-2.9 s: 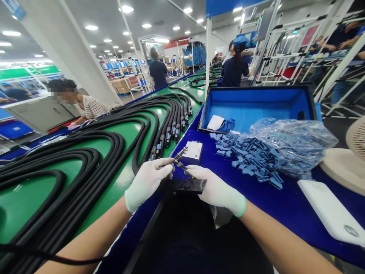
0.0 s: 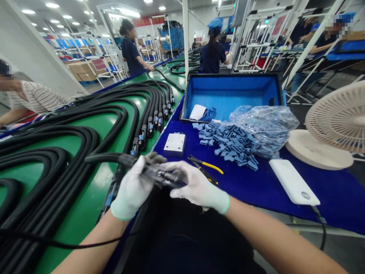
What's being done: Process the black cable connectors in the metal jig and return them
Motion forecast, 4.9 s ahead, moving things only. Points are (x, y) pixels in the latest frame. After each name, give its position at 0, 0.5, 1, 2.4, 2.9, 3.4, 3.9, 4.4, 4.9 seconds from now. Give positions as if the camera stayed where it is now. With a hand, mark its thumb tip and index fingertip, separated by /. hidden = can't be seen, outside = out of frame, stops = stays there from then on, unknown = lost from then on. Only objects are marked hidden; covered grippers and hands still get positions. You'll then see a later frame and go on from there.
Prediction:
black corrugated hose with connector: (149, 170) (157, 118) (166, 121) (67, 219) stops
black corrugated hose with connector: hidden hidden hidden outside outside (69, 187) (86, 185) (92, 184) (132, 181)
small blue plastic clip: hidden (202, 136) (196, 140) (95, 203) (95, 203) (95, 203) (95, 203) (95, 203) hidden
left hand: (148, 158)/(154, 157) (163, 116)/(161, 113) (171, 120)/(168, 118) (56, 238)/(56, 228) outside (65, 165)/(67, 171) (87, 164)/(82, 171) (87, 168)/(87, 169) (140, 172)/(144, 167)
right hand: (177, 182)/(172, 165) (203, 146)/(203, 145) (193, 145)/(191, 143) (171, 147)/(172, 146) (146, 171)/(144, 166) (130, 193)/(120, 189) (133, 190)/(127, 189) (143, 190)/(133, 184) (191, 170)/(196, 166)

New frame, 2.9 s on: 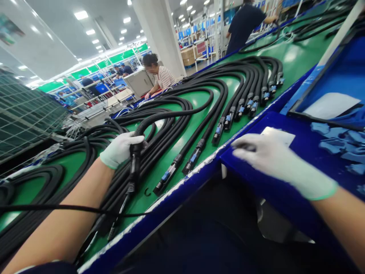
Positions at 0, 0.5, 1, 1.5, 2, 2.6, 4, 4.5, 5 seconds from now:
black corrugated hose with connector: (135, 161) (188, 137) (199, 142) (199, 143) (227, 156) (253, 157) (252, 162) (253, 164) (250, 163)
yellow and black cutting pliers: (320, 197) (320, 197) (320, 197) (320, 197) (320, 191) (277, 163) (284, 173) stops
left hand: (146, 140)/(146, 141) (187, 121)/(185, 126) (199, 125)/(194, 129) (195, 128)/(193, 129) (230, 151)/(233, 147) (263, 145)/(260, 141) (280, 144)/(272, 142) stops
right hand: (234, 152)/(232, 147) (213, 164)/(206, 155) (217, 163)/(213, 160) (224, 168)/(216, 158) (302, 184)/(311, 183) (295, 183)/(273, 170) (287, 188)/(286, 182) (288, 188)/(284, 174) (286, 189)/(278, 179)

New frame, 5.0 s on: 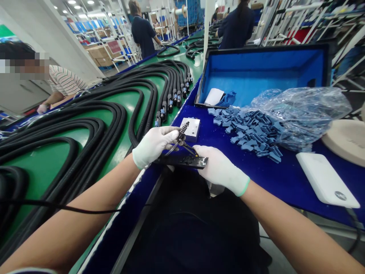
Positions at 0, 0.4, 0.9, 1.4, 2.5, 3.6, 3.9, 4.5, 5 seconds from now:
black corrugated hose with connector: (164, 156) (169, 156) (170, 151) (171, 152) (167, 153) (168, 150) (169, 151) (172, 146) (174, 143)
yellow and black cutting pliers: (194, 153) (196, 154) (198, 162) (198, 162) (200, 153) (193, 146) (194, 147) (199, 148) (203, 147)
left hand: (183, 133)/(184, 133) (180, 145)/(180, 146) (179, 145)/(182, 146) (180, 146)/(180, 149) (176, 138)/(176, 136) (180, 136)/(180, 130) (179, 137)/(180, 132) (191, 127)/(193, 123) (191, 124)/(192, 123)
right hand: (199, 163)/(194, 158) (201, 162)/(194, 154) (188, 145)/(185, 147) (189, 147)/(186, 149) (208, 162)/(208, 163) (193, 159)/(180, 144) (192, 161)/(181, 147) (198, 154)/(196, 151) (208, 154)/(204, 148)

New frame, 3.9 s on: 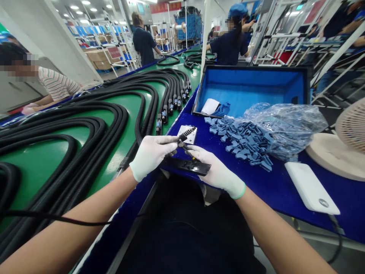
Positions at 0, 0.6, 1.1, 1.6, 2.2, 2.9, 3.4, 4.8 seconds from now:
black corrugated hose with connector: (168, 158) (172, 153) (175, 150) (182, 152) (185, 154) (164, 122) (183, 108) (172, 112)
yellow and black cutting pliers: (193, 155) (197, 155) (199, 154) (219, 161) stops
small blue plastic clip: hidden hidden hidden hidden hidden hidden (206, 123) (195, 119)
left hand: (179, 145)/(180, 140) (190, 136)/(192, 132) (190, 132)/(191, 131) (191, 155)/(198, 149) (194, 161)/(196, 130) (169, 114)/(168, 113) (189, 107)/(187, 107) (183, 110)/(182, 110)
right hand: (191, 168)/(180, 154) (196, 162)/(194, 159) (205, 162)/(202, 156) (193, 166)/(196, 150) (198, 167)/(195, 146) (210, 132)/(215, 131) (211, 130)/(212, 128) (198, 126)/(195, 127)

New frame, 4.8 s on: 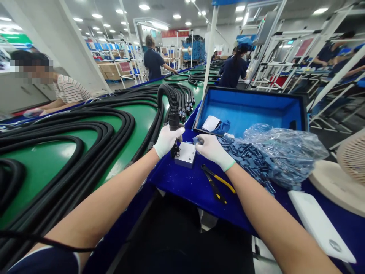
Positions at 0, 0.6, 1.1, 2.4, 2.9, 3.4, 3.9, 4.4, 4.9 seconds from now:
black corrugated hose with connector: (174, 133) (175, 134) (135, 147) (136, 171) stops
black corrugated hose with connector: hidden hidden hidden (119, 182) (155, 188) (157, 181) (159, 180) (160, 180) (165, 175)
yellow and black cutting pliers: (217, 181) (217, 181) (217, 181) (217, 181) (216, 184) (210, 174) (189, 179) (189, 179) (191, 176)
small blue plastic clip: (196, 140) (179, 143) (141, 155) (133, 171) stops
left hand: (184, 130)/(184, 129) (185, 131)/(184, 131) (143, 130)/(143, 132) (104, 169)/(107, 165) (162, 181)/(168, 175) (169, 168)/(173, 162) (171, 163)/(175, 163) (172, 165)/(176, 167) (183, 161)/(185, 156)
right hand: (199, 146)/(195, 146) (180, 148)/(184, 151) (179, 151)/(180, 153) (138, 216)/(131, 202) (199, 181)/(207, 175) (208, 182)/(210, 183) (196, 189)/(180, 182) (194, 190)/(178, 181) (192, 184)/(187, 170)

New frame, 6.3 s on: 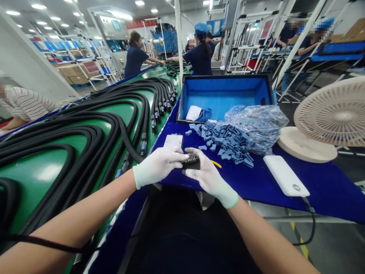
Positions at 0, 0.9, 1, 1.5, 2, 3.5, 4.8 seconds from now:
black corrugated hose with connector: (174, 161) (180, 159) (173, 171) (163, 164) (148, 127) (158, 130) hidden
small blue plastic clip: hidden hidden hidden hidden hidden (163, 136) (73, 239)
left hand: (183, 162)/(191, 161) (183, 161)/(182, 155) (174, 161)/(176, 161) (164, 158)/(166, 151) (158, 116)/(157, 116) (166, 123)/(166, 120) outside/(18, 212)
right hand: (188, 171)/(186, 151) (192, 171)/(189, 157) (188, 180)/(187, 167) (180, 184)/(185, 170) (201, 148)/(202, 148) (162, 142)/(168, 143) (114, 222)/(106, 197)

